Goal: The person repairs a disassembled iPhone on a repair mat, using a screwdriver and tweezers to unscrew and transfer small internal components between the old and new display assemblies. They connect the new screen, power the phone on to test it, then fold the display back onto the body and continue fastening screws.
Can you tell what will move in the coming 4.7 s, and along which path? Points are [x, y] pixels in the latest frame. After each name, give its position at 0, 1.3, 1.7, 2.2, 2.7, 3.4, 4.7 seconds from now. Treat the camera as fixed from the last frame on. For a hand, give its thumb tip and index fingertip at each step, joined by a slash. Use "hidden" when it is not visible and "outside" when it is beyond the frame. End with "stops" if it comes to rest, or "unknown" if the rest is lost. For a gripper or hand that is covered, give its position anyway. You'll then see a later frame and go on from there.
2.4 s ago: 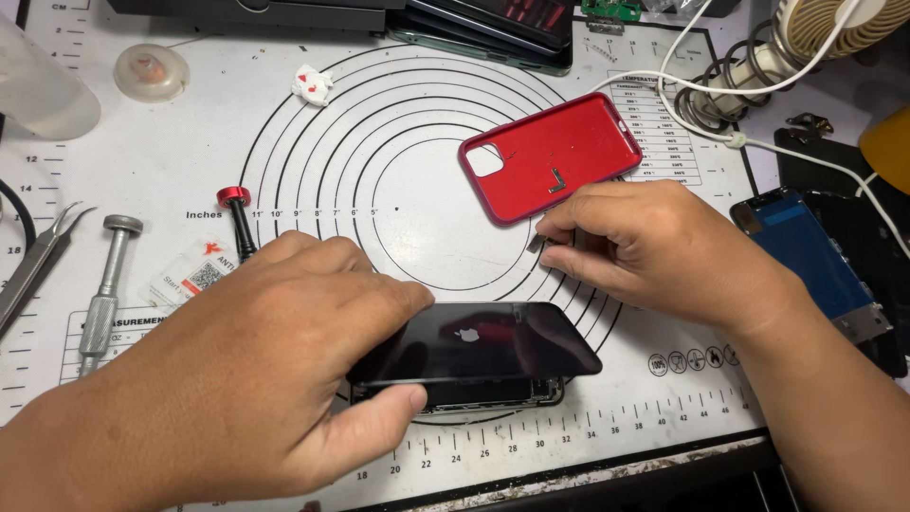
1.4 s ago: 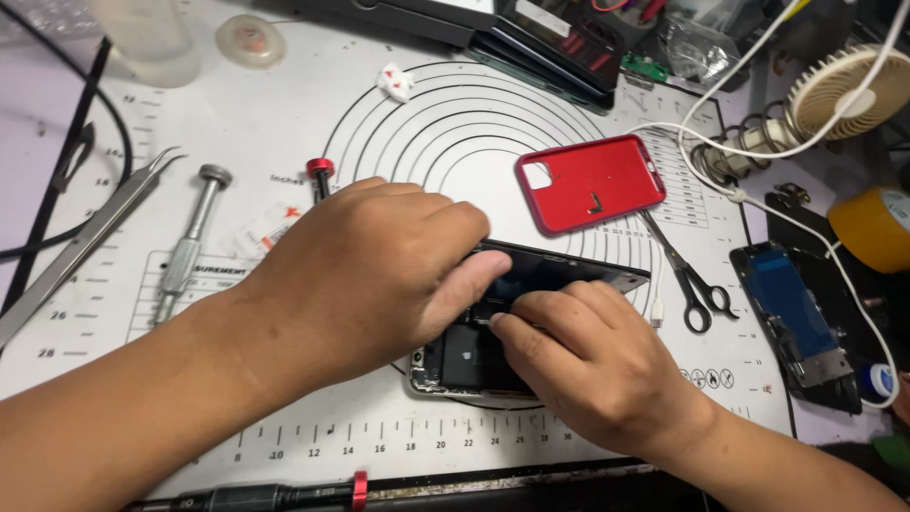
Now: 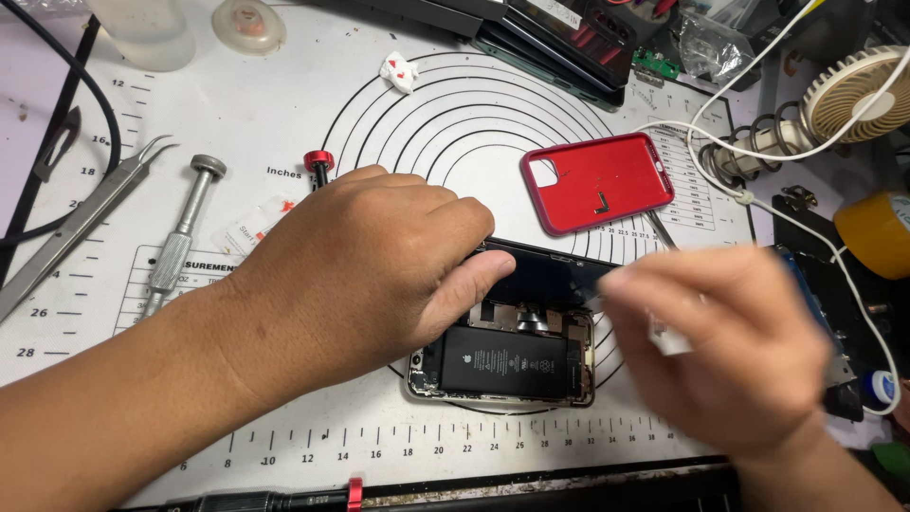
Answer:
black iPhone with hinged-open display: [529, 277] [511, 298] [509, 302] [514, 294] stops
small metal connector cover plate: [493, 317] [479, 340] [476, 338] [476, 337] stops
left hand: [497, 276]/[449, 275] [474, 456]/[454, 363] [490, 454]/[472, 364] [473, 455]/[452, 359] [472, 452]/[450, 360] stops
right hand: [606, 296]/[615, 267] [590, 320]/[583, 279] stops

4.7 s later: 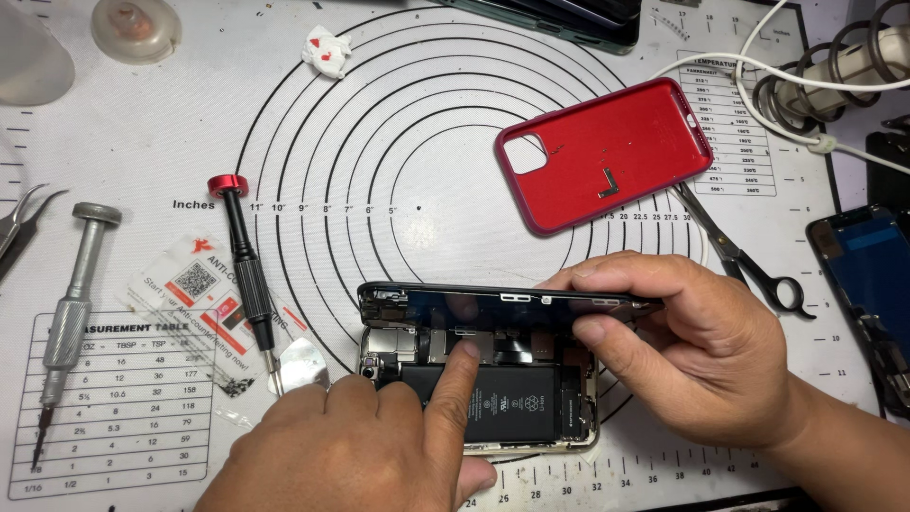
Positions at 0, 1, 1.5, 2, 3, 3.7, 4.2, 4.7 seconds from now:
black iPhone with hinged-open display: [503, 306] [504, 307] [533, 298] [529, 248] [496, 252] [499, 255] [480, 320] [484, 297]
silver precision screwdriver: [70, 323] [70, 323] [70, 323] [70, 323] outside [9, 334] [25, 271] [64, 306]
left hand: [467, 480]/[445, 369] [468, 483]/[447, 370] [472, 454]/[464, 345] outside outside [56, 383]/outside [87, 341]/outside [91, 333]/[9, 203]
right hand: [595, 333]/[584, 284] [595, 335]/[581, 285] [614, 325]/[602, 276] [594, 277]/[587, 230] [560, 289]/[542, 239] [566, 291]/[548, 247] [562, 335]/[540, 302] [563, 323]/[537, 293]

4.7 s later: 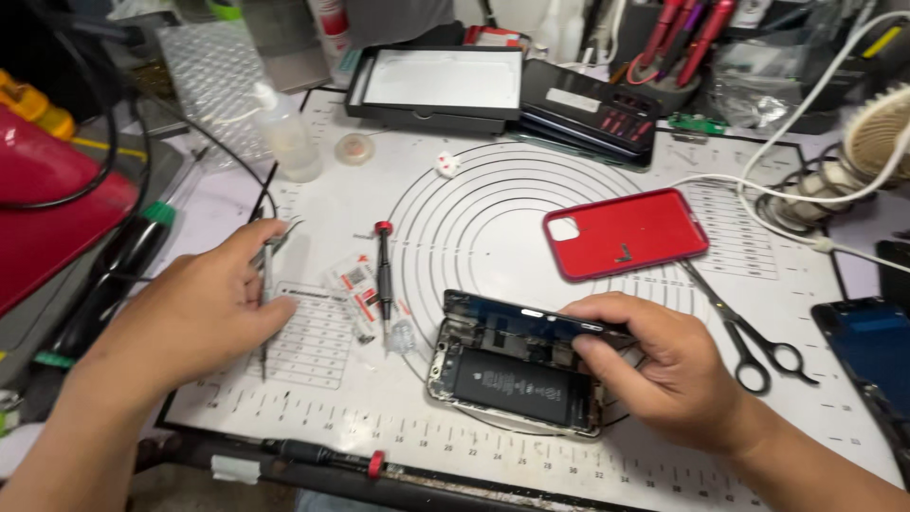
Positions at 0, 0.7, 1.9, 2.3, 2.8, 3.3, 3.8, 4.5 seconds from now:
black iPhone with hinged-open display: [526, 321] [548, 319] [511, 328] [507, 331] [506, 330] [503, 327] [511, 309] [539, 317]
silver precision screwdriver: [266, 299] [312, 285] stops
black screwdriver with red cap: [384, 279] [384, 279] [530, 133] [603, 163] [603, 172] [603, 174] [564, 142] [511, 239]
left hand: [285, 309]/[267, 233] [271, 328]/[278, 276] [530, 170]/[534, 70] [607, 187]/[605, 126] [605, 198]/[612, 138] [605, 197]/[611, 138] [574, 160]/[554, 82] [516, 260]/[477, 174]
right hand: [584, 348]/[565, 322] [602, 343]/[589, 307] [573, 355]/[557, 324] [571, 362]/[560, 324] [568, 365]/[561, 323] [575, 360]/[572, 336] [589, 346]/[595, 334] [589, 334]/[597, 316]

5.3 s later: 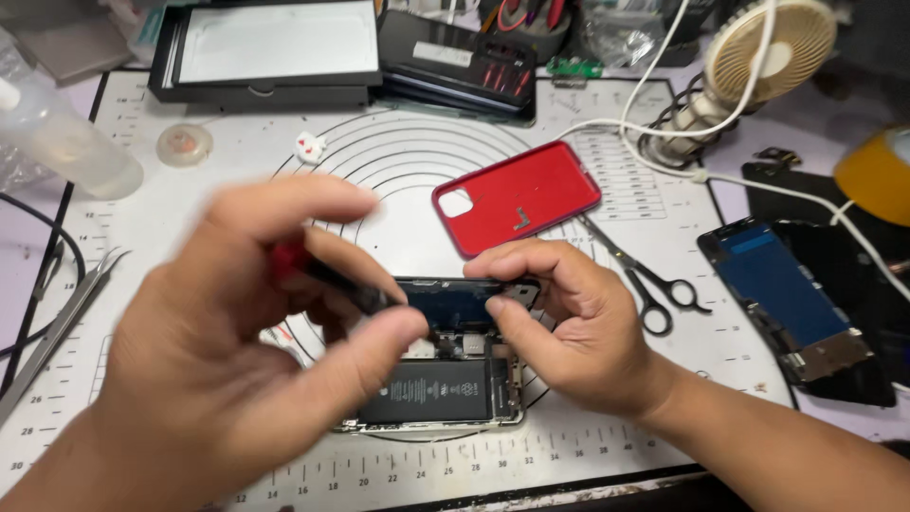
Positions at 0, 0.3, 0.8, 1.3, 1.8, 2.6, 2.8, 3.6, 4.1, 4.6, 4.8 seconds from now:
black iPhone with hinged-open display: [441, 304] [449, 303] [454, 302] [456, 302] [463, 302] [421, 309] [400, 321] [393, 329] [407, 309] [435, 306] [436, 308]
black screwdriver with red cap: [355, 292] [404, 333] [407, 327] hidden hidden [334, 185] [437, 135] [494, 160] [380, 155] [369, 228] [369, 228]
left hand: [409, 318]/[361, 181] [423, 356]/[427, 262] [428, 348]/[436, 258] [437, 370]/[391, 353] [407, 390]/[392, 365] [388, 235]/[338, 113] [457, 151]/[444, 91] [507, 179]/[502, 134] [394, 165]/[366, 109] [384, 228]/[360, 188] [384, 229]/[361, 189]
right hand: [501, 310]/[498, 273] [508, 308]/[501, 272] [505, 310]/[499, 274] [500, 309]/[493, 274] [501, 310]/[491, 281] [499, 326]/[488, 299] [493, 344]/[483, 322] [458, 379]/[464, 351] [482, 347]/[489, 330] [492, 317]/[503, 291] [496, 312]/[502, 293]

